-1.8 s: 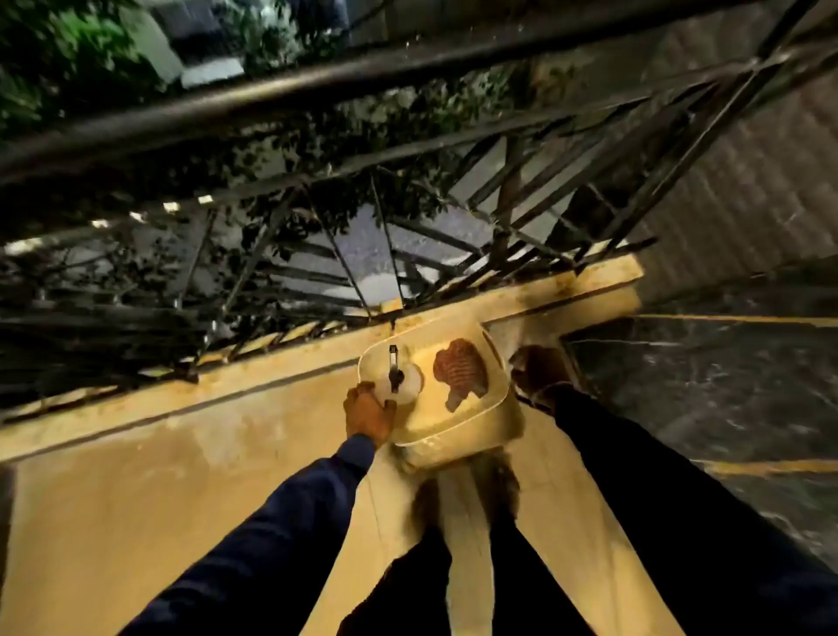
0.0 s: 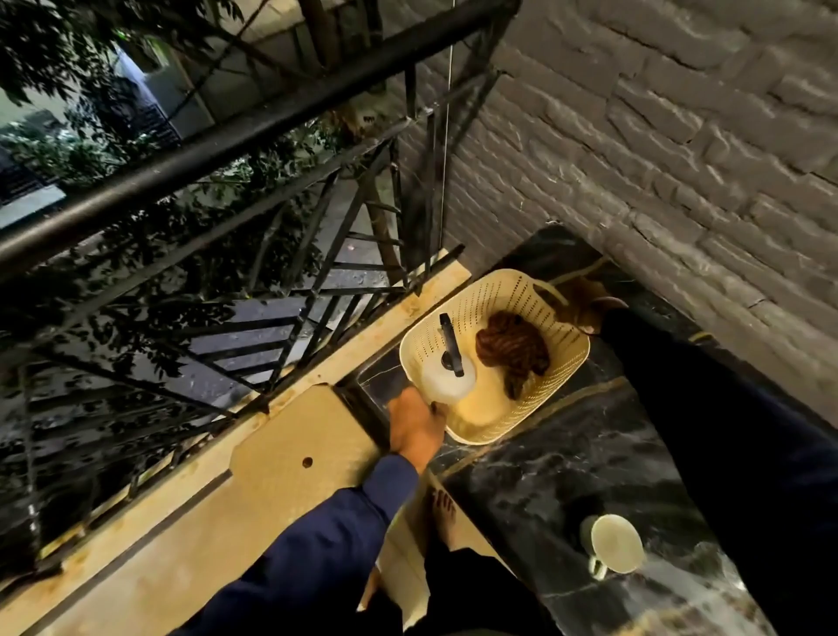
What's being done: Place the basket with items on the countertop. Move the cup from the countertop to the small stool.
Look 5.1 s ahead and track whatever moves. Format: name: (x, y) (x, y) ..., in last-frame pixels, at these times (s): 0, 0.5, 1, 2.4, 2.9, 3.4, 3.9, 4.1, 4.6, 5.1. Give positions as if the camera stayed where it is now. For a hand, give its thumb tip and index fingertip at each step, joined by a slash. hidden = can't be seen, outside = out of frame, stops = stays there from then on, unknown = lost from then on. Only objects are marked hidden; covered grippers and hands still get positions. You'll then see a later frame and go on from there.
cream plastic basket: (494, 357) (485, 354) (461, 365) stops
white cup: (613, 544) (613, 544) (613, 544) (616, 540) (516, 508) (310, 485) (254, 464) (253, 453) (265, 448) hidden
small clear glass: hidden hidden hidden (719, 553) (616, 489) (393, 468) (313, 420) (312, 416) (311, 419) (316, 411)
left hand: (439, 402)/(427, 398) (443, 396)/(420, 394) (547, 466)/(560, 457) (637, 586)/(631, 532) (541, 559)/(527, 504) (326, 517)/(305, 471) (266, 473)/(240, 454) (266, 457)/(241, 444) (277, 451)/(253, 441) (277, 453)/(241, 421)
right hand: (559, 307)/(565, 295) (560, 317)/(562, 304) (691, 456)/(693, 478) (726, 573)/(748, 556) (606, 526)/(641, 495) (375, 505)/(379, 456) (300, 446)/(296, 407) (303, 426)/(303, 409) (303, 430)/(303, 405) (288, 440)/(294, 396)

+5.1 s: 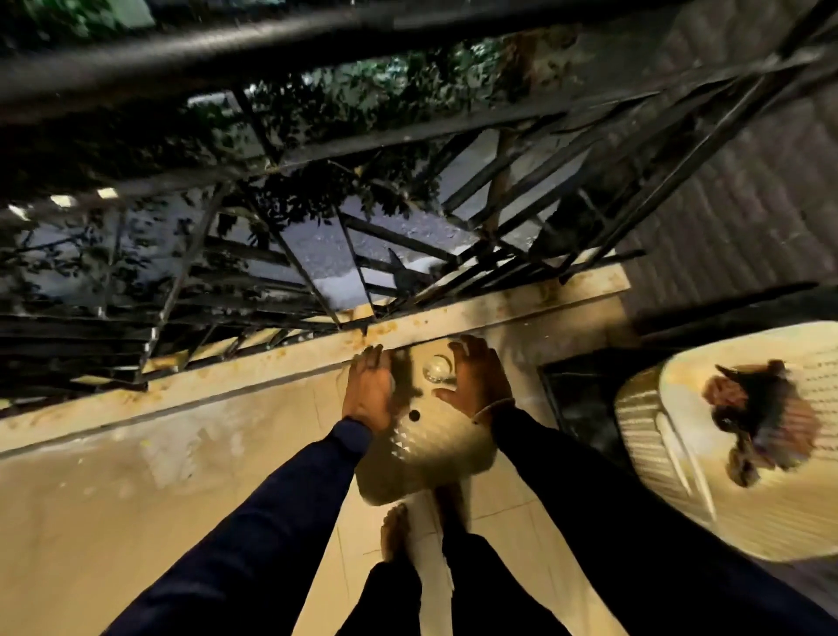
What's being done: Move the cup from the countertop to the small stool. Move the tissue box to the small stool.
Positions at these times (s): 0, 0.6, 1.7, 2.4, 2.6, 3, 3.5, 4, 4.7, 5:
left hand: (412, 404)/(385, 348) (811, 526)/(813, 427) outside outside outside outside outside outside outside outside
right hand: (434, 397)/(454, 350) outside outside outside outside outside outside outside outside outside

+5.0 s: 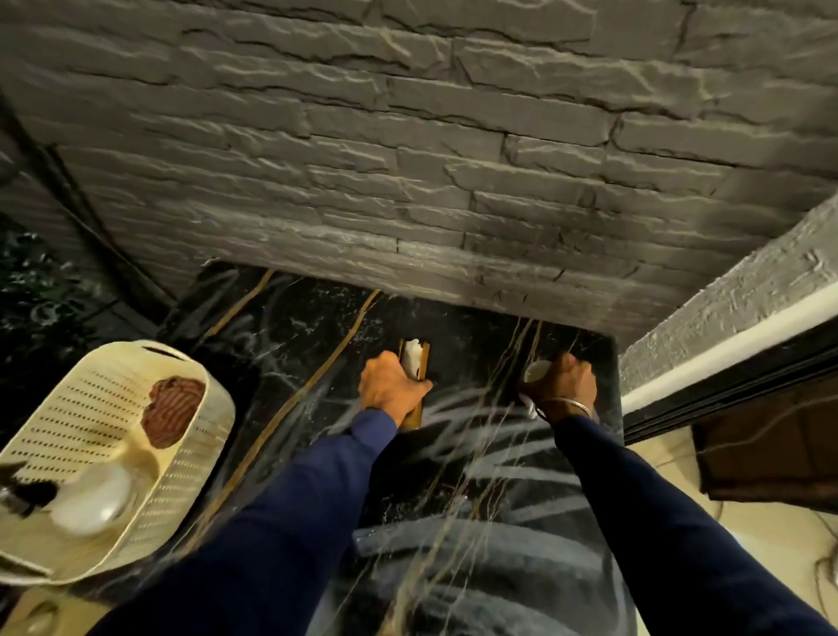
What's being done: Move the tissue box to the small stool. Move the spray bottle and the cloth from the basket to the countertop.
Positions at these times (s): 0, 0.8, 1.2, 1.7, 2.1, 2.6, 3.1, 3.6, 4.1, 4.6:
white spray bottle with black nozzle: (79, 497) (79, 497) (79, 497) (79, 497) (79, 497) (79, 497) (79, 497) (79, 497) (43, 507) (48, 475)
orange tissue holder: (414, 383) outside outside outside outside outside outside outside outside hidden
white folded tissue: (412, 359) outside outside outside outside outside outside outside outside hidden
white cup: (538, 380) outside outside outside outside stops
left hand: (431, 384)/(399, 371) outside outside outside outside outside outside outside outside outside
right hand: (516, 387)/(550, 370) outside outside outside unknown

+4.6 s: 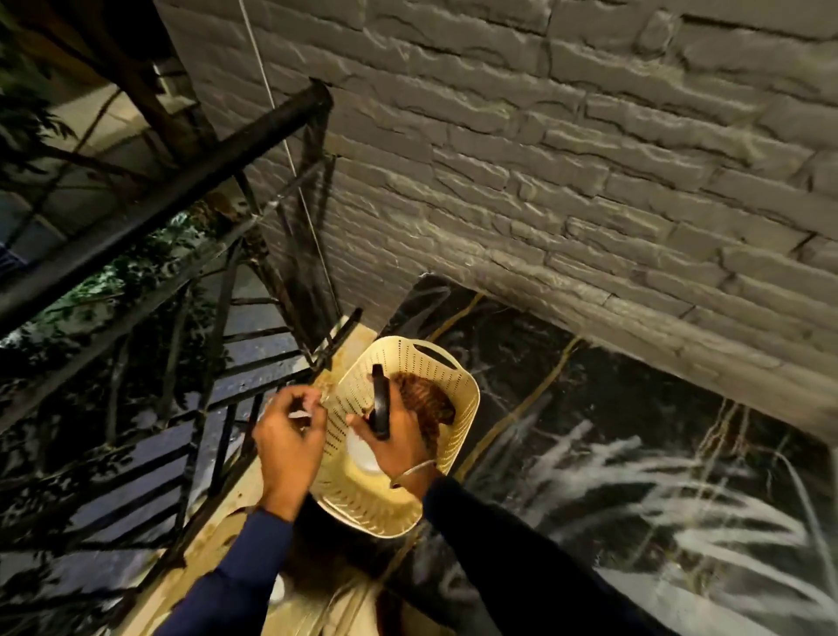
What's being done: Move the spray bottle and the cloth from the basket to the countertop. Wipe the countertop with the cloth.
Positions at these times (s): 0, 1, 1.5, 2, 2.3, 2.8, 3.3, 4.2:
white spray bottle with black nozzle: (371, 433) (694, 509) (777, 604) (770, 614) (821, 630) outside outside outside
reddish checked cloth: (424, 400) (434, 384) (592, 445) (646, 545) (680, 547) (683, 517) (657, 500) (647, 459)
left hand: (314, 409)/(317, 395) (444, 398)/(424, 389) (612, 449)/(604, 429) (674, 529)/(659, 498) (720, 526)/(694, 507) (727, 508)/(698, 470) (694, 509)/(668, 455) (642, 475)/(646, 439)
right hand: (350, 412)/(378, 370) (695, 457)/(715, 448) (790, 576)/(821, 566) (777, 592)/(806, 573) (827, 610)/outside (826, 618)/(821, 612) (833, 614)/(830, 595) (794, 586)/(774, 574)

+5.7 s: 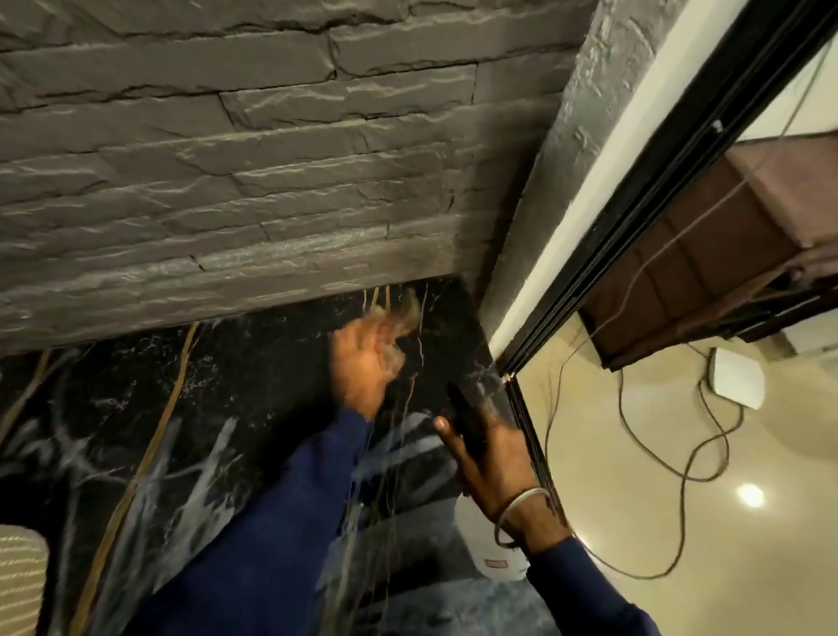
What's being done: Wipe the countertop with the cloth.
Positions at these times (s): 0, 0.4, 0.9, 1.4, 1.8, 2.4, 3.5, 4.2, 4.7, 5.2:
white spray bottle with black nozzle: (487, 514) outside outside outside outside outside outside outside outside outside
reddish checked cloth: (390, 330) (347, 379) (284, 450) (446, 548) (457, 464) (548, 596) outside outside outside (305, 583)
right hand: (440, 423)/(449, 413) (441, 568)/(458, 512) outside/(408, 601) outside outside outside outside outside outside outside

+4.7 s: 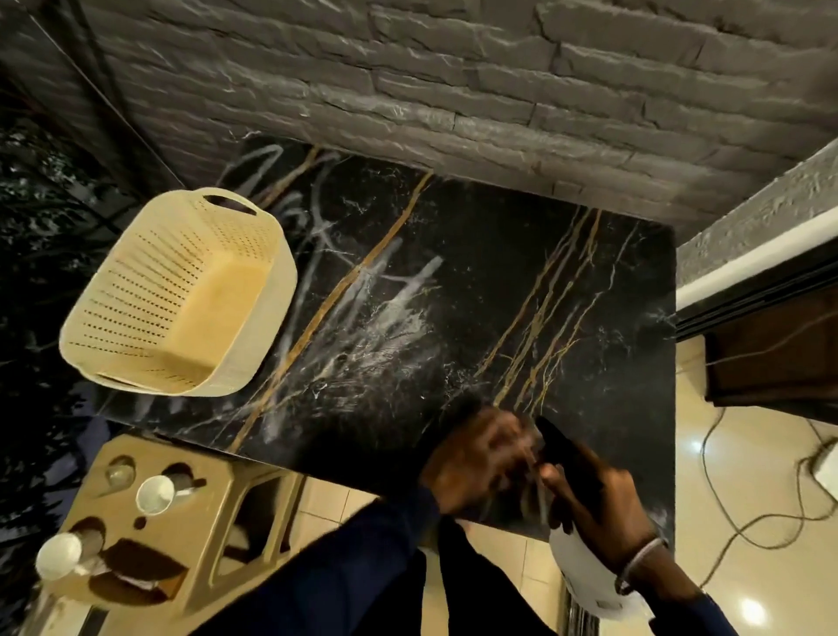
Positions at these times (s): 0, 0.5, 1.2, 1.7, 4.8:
white spray bottle with black nozzle: (589, 553) (636, 535) (567, 423) (513, 344) hidden
reddish checked cloth: (517, 452) (481, 392) (437, 319) (462, 326) hidden
left hand: (516, 470)/(532, 449) (556, 469)/(555, 432) (428, 334)/(428, 313) (465, 326)/(469, 308) unknown
right hand: (546, 469)/(546, 426) (577, 449)/(555, 421) (503, 350)/(496, 318) (461, 275)/(454, 262) unknown

